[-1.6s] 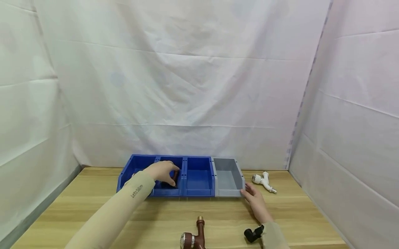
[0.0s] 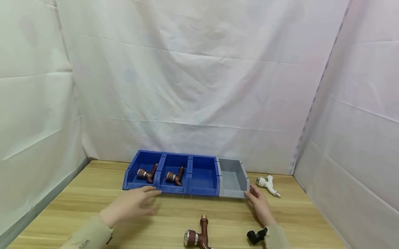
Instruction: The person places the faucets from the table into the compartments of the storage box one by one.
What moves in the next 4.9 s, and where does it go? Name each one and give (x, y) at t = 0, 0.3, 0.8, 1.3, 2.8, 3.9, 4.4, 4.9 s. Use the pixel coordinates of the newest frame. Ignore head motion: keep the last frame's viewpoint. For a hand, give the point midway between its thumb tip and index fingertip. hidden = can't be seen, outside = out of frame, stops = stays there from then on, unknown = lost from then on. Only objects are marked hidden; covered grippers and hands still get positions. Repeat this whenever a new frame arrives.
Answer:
left hand: (156, 203) (145, 192) (134, 174) (131, 163) (129, 170) stops

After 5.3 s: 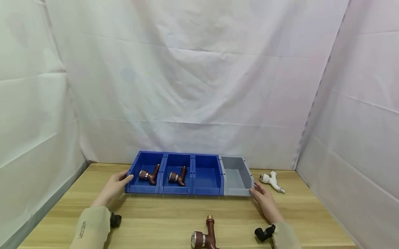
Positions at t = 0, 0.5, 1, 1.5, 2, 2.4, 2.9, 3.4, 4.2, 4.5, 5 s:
right hand: (252, 186) (257, 180) (251, 182) (234, 186) (218, 199) (211, 227) (207, 241) (208, 248) stops

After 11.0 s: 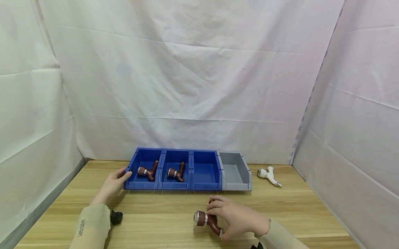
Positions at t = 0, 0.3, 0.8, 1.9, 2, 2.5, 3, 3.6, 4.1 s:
brown faucet with chrome-trimmed knob: (209, 219) (210, 218) (210, 216) (208, 211) (208, 210) (209, 208) (209, 206) (208, 204) (208, 202)
right hand: (215, 227) (215, 226) (214, 224) (213, 219) (213, 219) (213, 217) (213, 215) (211, 212) (211, 210)

